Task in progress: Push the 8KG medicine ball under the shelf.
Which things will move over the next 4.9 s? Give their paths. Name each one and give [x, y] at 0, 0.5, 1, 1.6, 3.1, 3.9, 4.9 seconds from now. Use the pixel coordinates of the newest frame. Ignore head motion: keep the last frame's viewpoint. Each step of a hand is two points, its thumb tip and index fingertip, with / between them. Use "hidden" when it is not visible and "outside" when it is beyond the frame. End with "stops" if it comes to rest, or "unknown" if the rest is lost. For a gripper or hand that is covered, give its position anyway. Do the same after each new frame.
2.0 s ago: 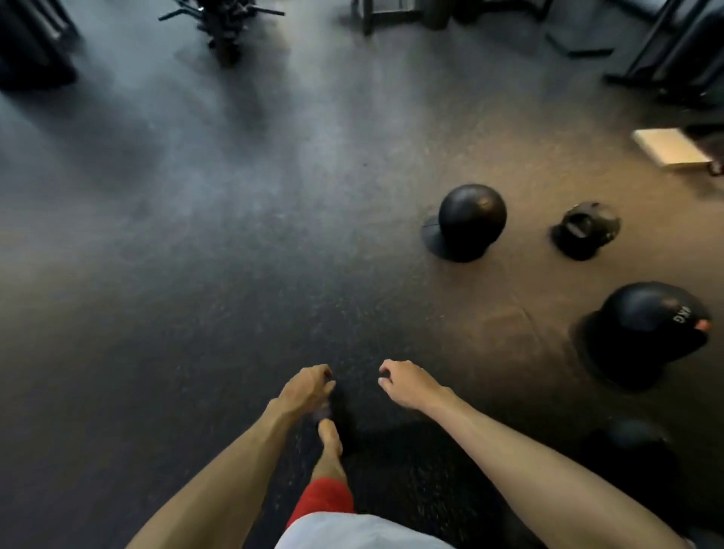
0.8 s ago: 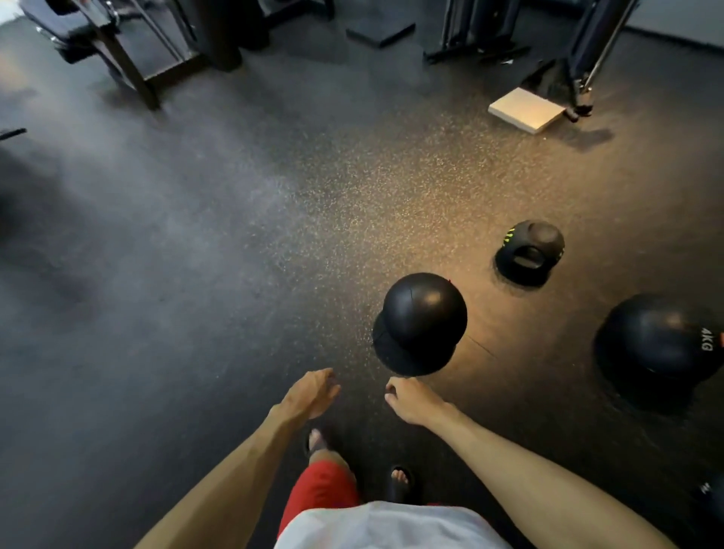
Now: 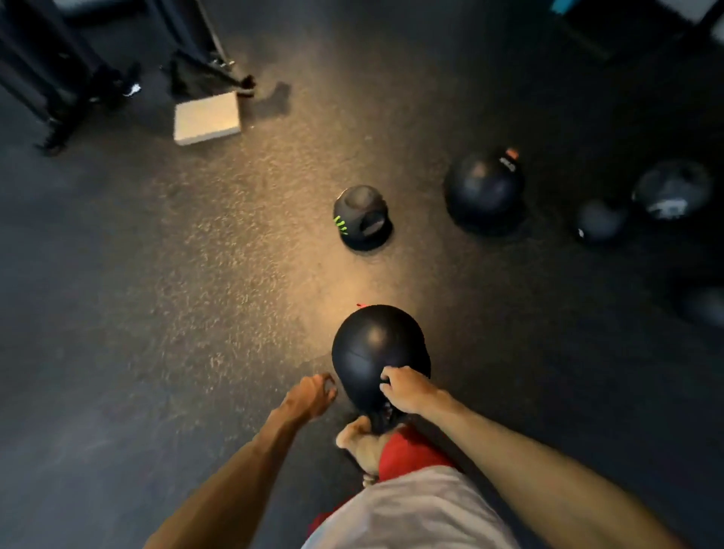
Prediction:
large black 8KG medicine ball with red tabs: [380, 351] [380, 351] [380, 351] [402, 359] [517, 368] [555, 362] [617, 365]
left hand: [334, 388]/[330, 386] [334, 328]/[342, 317] [341, 330]/[357, 318] [363, 356]/[385, 331] [555, 360]/[562, 351] [590, 352]/[602, 343] [642, 362]/[652, 342]
right hand: [382, 381]/[385, 379] [366, 362]/[368, 364] [342, 354]/[369, 353] [385, 369]/[413, 381] [535, 388]/[553, 397] [551, 359]/[576, 372] [679, 380]/[688, 383]

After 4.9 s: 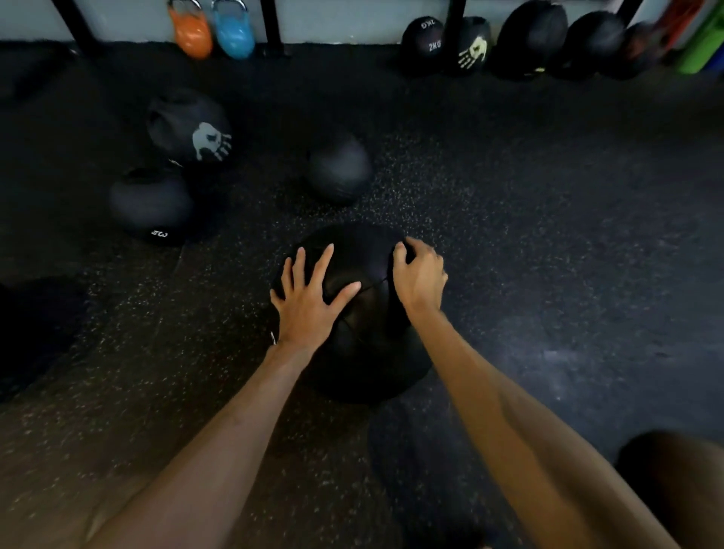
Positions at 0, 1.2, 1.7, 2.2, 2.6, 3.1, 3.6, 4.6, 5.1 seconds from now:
large black 8KG medicine ball with red tabs: [358, 310] [398, 208] [391, 170] [421, 155] [434, 145] [442, 125] [437, 109] [397, 82] [404, 74]
left hand: [355, 280]/[330, 245] [400, 164]/[386, 151] [404, 132]/[393, 136] [423, 124]/[419, 121] [438, 121]/[424, 107] [432, 92]/[416, 91] [433, 86]/[418, 80] [383, 53]/[381, 65] [400, 39]/[392, 44]
right hand: [402, 249]/[410, 242] [440, 173]/[448, 173] [404, 170]/[429, 159] [453, 135]/[464, 138] [468, 111]/[468, 127] [460, 97]/[462, 99] [442, 77]/[446, 84] [412, 54]/[420, 57] [413, 45]/[415, 59]

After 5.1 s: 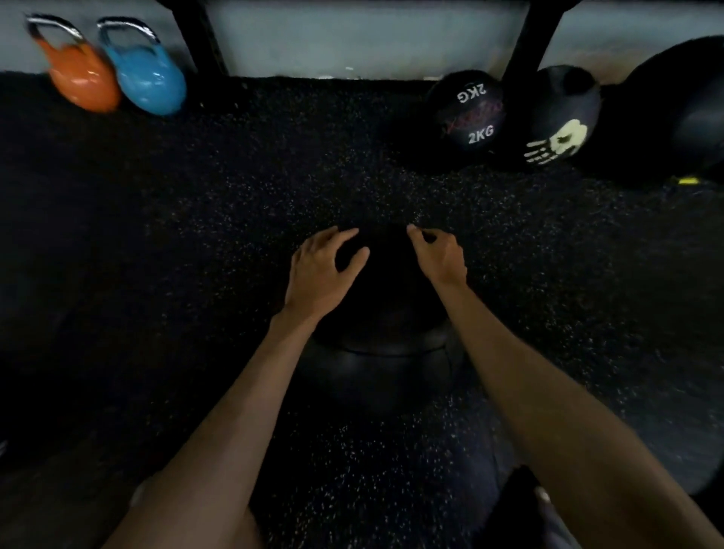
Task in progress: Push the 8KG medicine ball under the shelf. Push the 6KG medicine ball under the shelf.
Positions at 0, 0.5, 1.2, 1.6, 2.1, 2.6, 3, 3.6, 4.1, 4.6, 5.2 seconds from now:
large black 8KG medicine ball with red tabs: [376, 319] [363, 300] [371, 231] [363, 207] [357, 170] [360, 135] [361, 120] [363, 90] [365, 80] [362, 94] [362, 94]
left hand: [365, 250]/[355, 231] [366, 228]/[338, 206] [360, 188]/[330, 163] [355, 131]/[333, 125] [343, 91]/[340, 100] [352, 101]/[337, 80] [346, 64]/[329, 65] [353, 79]/[336, 54] [354, 60]/[340, 43] outside/[278, 15] unknown
right hand: [411, 223]/[419, 233] [389, 202]/[384, 206] [369, 150]/[378, 153] [388, 123]/[390, 132] [372, 128]/[395, 114] [385, 76]/[399, 81] [364, 110]/[399, 84] [377, 59]/[404, 51] [386, 78]/[405, 65] outside unknown

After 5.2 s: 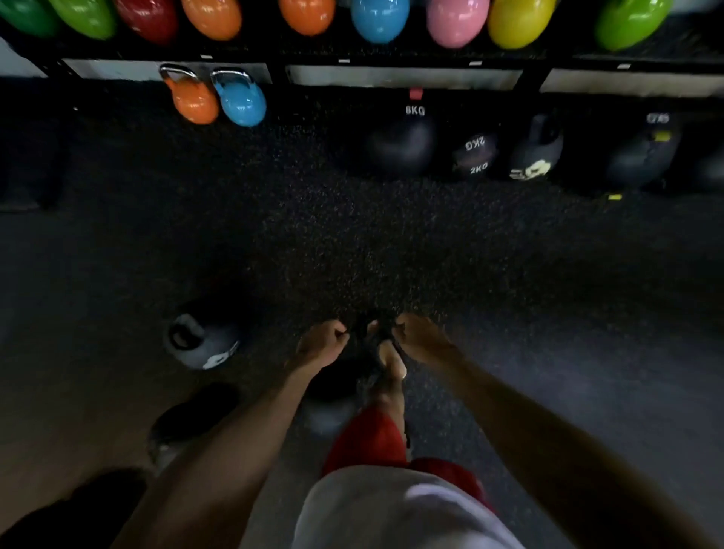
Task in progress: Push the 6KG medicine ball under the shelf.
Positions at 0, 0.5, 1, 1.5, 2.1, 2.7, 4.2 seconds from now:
small black 6KG medicine ball: [331, 402] [331, 402] [331, 402] [320, 371] [323, 338] [328, 296] [324, 225]
left hand: [345, 333]/[342, 333] [308, 416]/[305, 408] [315, 420]/[308, 390] [309, 372]/[302, 358] [313, 326]/[307, 314] [325, 305]/[308, 291] [311, 205]/[304, 206]
right hand: [392, 326]/[395, 330] [346, 420]/[351, 405] [322, 428]/[336, 393] [313, 358]/[328, 343] [314, 351]/[331, 333] [331, 272]/[339, 273] [318, 236]/[335, 222]

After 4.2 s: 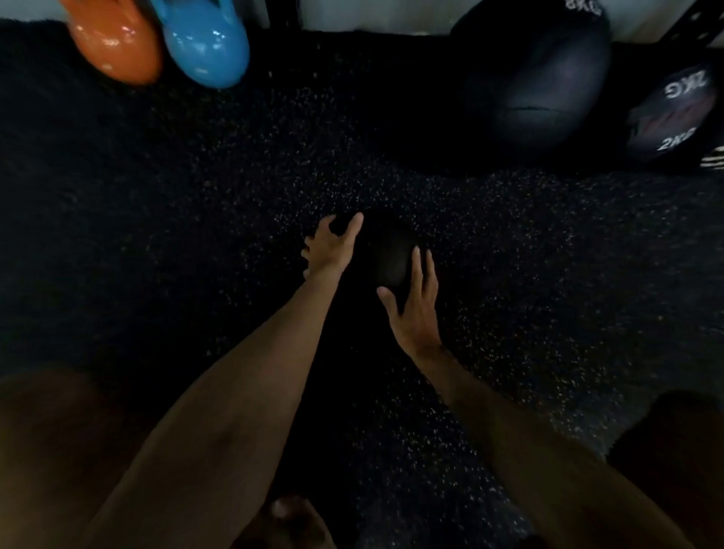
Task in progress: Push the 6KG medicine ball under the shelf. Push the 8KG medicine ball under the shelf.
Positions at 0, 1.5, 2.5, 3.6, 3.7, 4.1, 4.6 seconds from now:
small black 6KG medicine ball: [373, 260] [371, 127] [379, 113] stops
left hand: [357, 216]/[334, 220] [359, 93]/[334, 90] [369, 68]/[357, 62] unknown
right hand: [380, 287]/[414, 253] [372, 121]/[396, 101] [413, 81]/[416, 89] unknown

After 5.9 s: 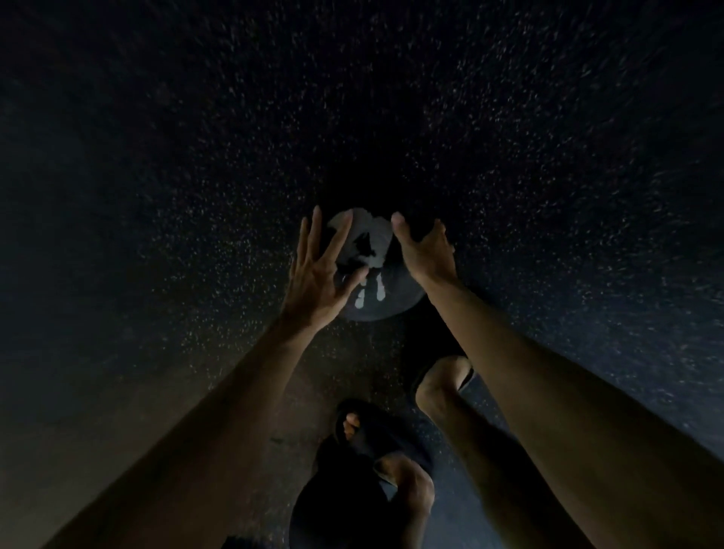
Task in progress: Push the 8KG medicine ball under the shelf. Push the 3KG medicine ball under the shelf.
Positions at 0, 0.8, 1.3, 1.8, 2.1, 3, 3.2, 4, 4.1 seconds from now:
dark handled medicine ball with white handprint: [371, 260] [400, 104] [421, 5] outside outside outside outside stops
left hand: [372, 260]/[348, 209] [405, 105]/[378, 44] outside outside outside outside outside unknown
right hand: [394, 217]/[436, 214] [433, 25]/[454, 38] outside outside outside outside outside unknown

